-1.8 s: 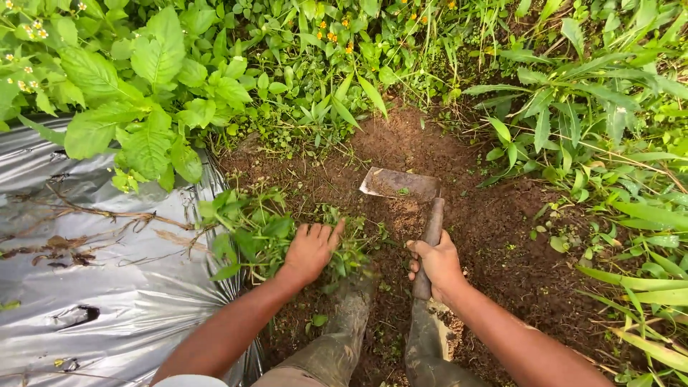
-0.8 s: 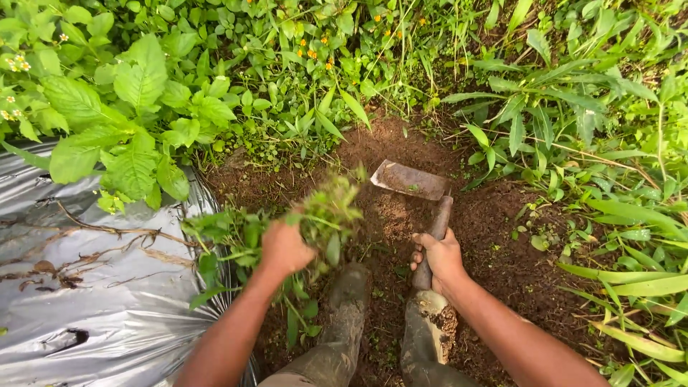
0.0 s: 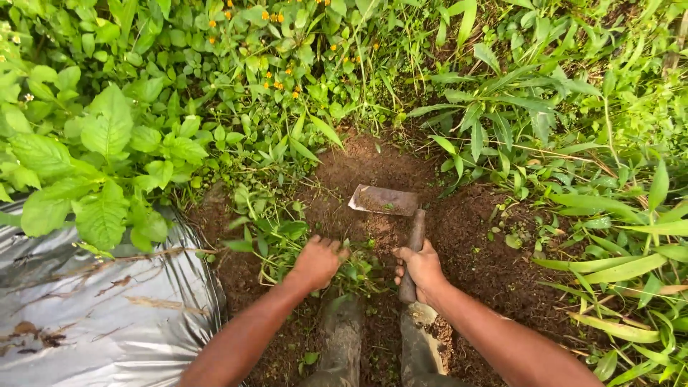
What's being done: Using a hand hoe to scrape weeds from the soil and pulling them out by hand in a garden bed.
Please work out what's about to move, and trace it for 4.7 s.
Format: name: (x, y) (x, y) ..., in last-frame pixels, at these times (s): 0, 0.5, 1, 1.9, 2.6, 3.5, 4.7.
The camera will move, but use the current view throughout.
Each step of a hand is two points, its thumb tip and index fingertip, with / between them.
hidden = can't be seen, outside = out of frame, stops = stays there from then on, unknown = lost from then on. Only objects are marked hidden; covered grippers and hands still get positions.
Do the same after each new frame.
hand hoe with wooden handle: (412, 220) (404, 217) (385, 221) (315, 213) outside outside (315, 231)
bunch of leafy weeds with roots: (312, 253) (316, 212) (322, 215) (234, 253) outside outside hidden
left hand: (328, 269)/(342, 253) (325, 230)/(324, 194) (334, 242)/(329, 205) (265, 268)/(240, 250) outside outside unknown
right hand: (397, 254)/(405, 244) (383, 249)/(393, 239) (368, 256)/(380, 242) (311, 271)/(327, 258) outside outside (326, 270)/(342, 239)

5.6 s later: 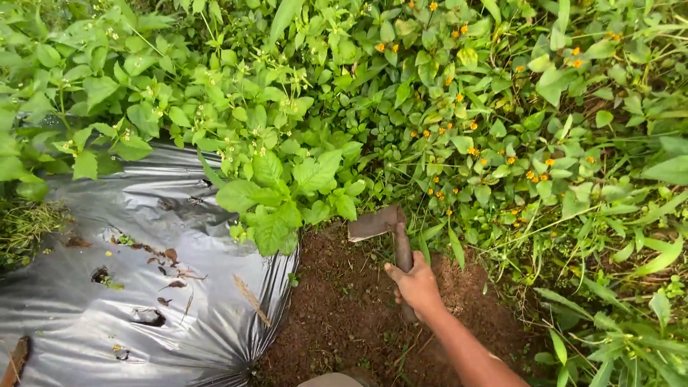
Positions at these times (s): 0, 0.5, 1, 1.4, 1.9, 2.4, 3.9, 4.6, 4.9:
hand hoe with wooden handle: (398, 239) (472, 232) (495, 241) (610, 317) outside (658, 271) (645, 172) (602, 183) (654, 162)
tangle of grass and weed stems: hidden hidden hidden hidden hidden (534, 211) (501, 171) (501, 167) (494, 171)
right hand: (386, 270)/(398, 264) (463, 273)/(478, 270) (493, 292)/(511, 284) outside/(608, 386) outside (600, 286)/(612, 298) (591, 207)/(620, 211) (555, 211)/(581, 213) (585, 191)/(608, 194)

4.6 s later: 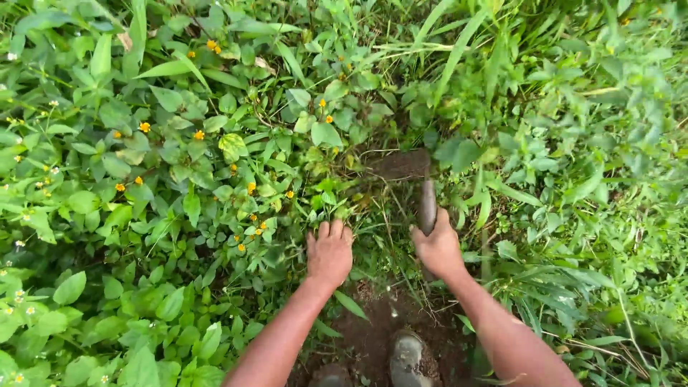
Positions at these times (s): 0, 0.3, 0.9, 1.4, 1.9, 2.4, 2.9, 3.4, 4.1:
hand hoe with wooden handle: (423, 188) (444, 158) (404, 222) (420, 233) (423, 276) (434, 278) (467, 231) (421, 220) (430, 202)
tangle of grass and weed stems: (344, 215) (341, 222) (326, 225) (321, 224) (321, 226) (322, 226) (348, 224) (329, 218) (328, 220)
left hand: (343, 242)/(346, 242) (336, 247)/(341, 246) (329, 256)/(328, 251) (316, 252)/(321, 254) (314, 250)/(319, 250) (316, 254)/(319, 244) (398, 247)/(394, 199) (345, 253)/(359, 240) (345, 254)/(352, 249)
right hand: (408, 234)/(426, 219) (417, 207)/(432, 197) (404, 268)/(411, 255) (423, 280)/(429, 267) (430, 317)/(439, 305) (445, 316)/(450, 306) (444, 276)/(462, 272) (418, 263)/(430, 251) (418, 250)/(434, 235)

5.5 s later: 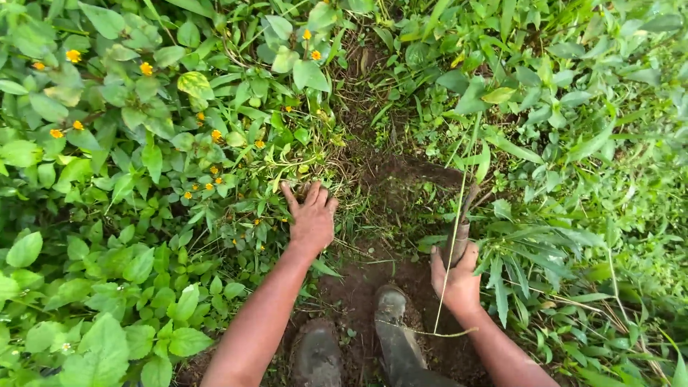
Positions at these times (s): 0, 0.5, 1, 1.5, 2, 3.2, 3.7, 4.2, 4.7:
hand hoe with wooden handle: (457, 204) (453, 170) (422, 182) (398, 186) (392, 201) (408, 140) (382, 163) (347, 174) (360, 178)
tangle of grass and weed stems: (306, 181) (312, 187) (316, 188) (305, 193) (295, 203) (308, 184) (307, 187) (305, 199) (306, 210)
left hand: (324, 217)/(332, 209) (333, 225)/(333, 216) (326, 222)/(329, 220) (310, 227)/(317, 223) (293, 234)/(303, 229) (345, 173)/(301, 122) (316, 191)/(317, 175) (312, 194)/(319, 189) (317, 210)/(323, 209)
right hand: (434, 252)/(453, 251) (425, 224)/(447, 222) (404, 224)/(423, 215) (396, 228)/(408, 215) (395, 246)/(406, 232) (390, 192)/(413, 186) (382, 209)/(392, 195) (364, 212)/(369, 197) (371, 220)/(380, 206)

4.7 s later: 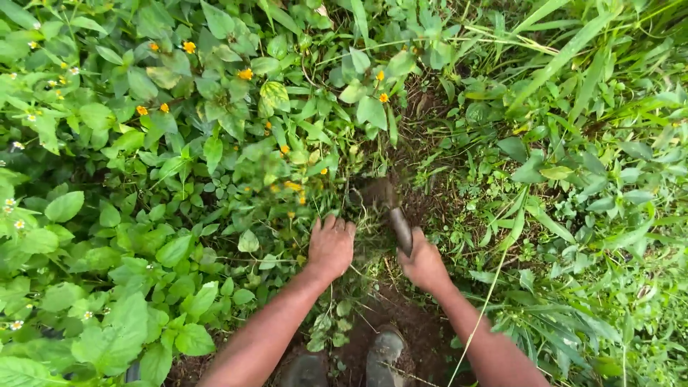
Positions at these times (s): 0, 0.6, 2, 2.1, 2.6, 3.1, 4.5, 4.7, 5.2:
hand hoe with wooden handle: (393, 213) (418, 213) (399, 258) (402, 257) (440, 242) (426, 277) (438, 210) (413, 233) (412, 256)
tangle of grass and weed stems: (333, 231) (322, 249) (309, 272) (309, 273) (324, 263) (332, 257) (305, 255) stops
left hand: (346, 234)/(350, 235) (334, 255)/(335, 254) (302, 296)/(305, 292) (299, 300)/(303, 293) (377, 286)/(385, 246) (360, 278)/(364, 273) (319, 270)/(324, 267) (320, 271)/(324, 268) (315, 278)/(322, 267)
right hand: (396, 257)/(406, 245) (410, 259)/(423, 243) (389, 299)/(393, 291) (395, 296)/(401, 289) (419, 283)/(438, 282) (419, 317)/(430, 309) (409, 249)/(430, 246) (399, 271)/(414, 264) (395, 296)/(408, 293)

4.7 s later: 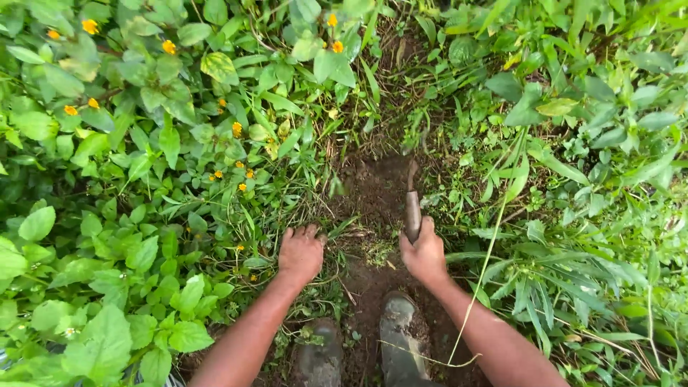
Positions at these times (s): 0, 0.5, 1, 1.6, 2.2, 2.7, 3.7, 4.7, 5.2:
hand hoe with wooden handle: (409, 196) (411, 220) (405, 260) (418, 216) (398, 279) (392, 268) (367, 254) (394, 143) (377, 209)
tangle of grass and weed stems: (301, 234) (302, 235) (307, 235) (307, 237) (301, 237) (294, 243) (267, 251) stops
left hand: (318, 250)/(322, 246) (314, 257)/(321, 245) (316, 258)/(329, 242) (331, 259)/(332, 261) (319, 261)/(324, 265) (317, 264)/(319, 265) (276, 286)/(280, 275) (271, 288)/(275, 276) (273, 281)/(276, 273)
right hand: (398, 238)/(414, 228) (397, 264)/(411, 259) (393, 296)/(402, 286) (399, 260)/(415, 252) (391, 311)/(396, 306) (382, 305)/(388, 300) (363, 295)/(370, 286) (371, 191)/(386, 179) (370, 253)/(381, 244)

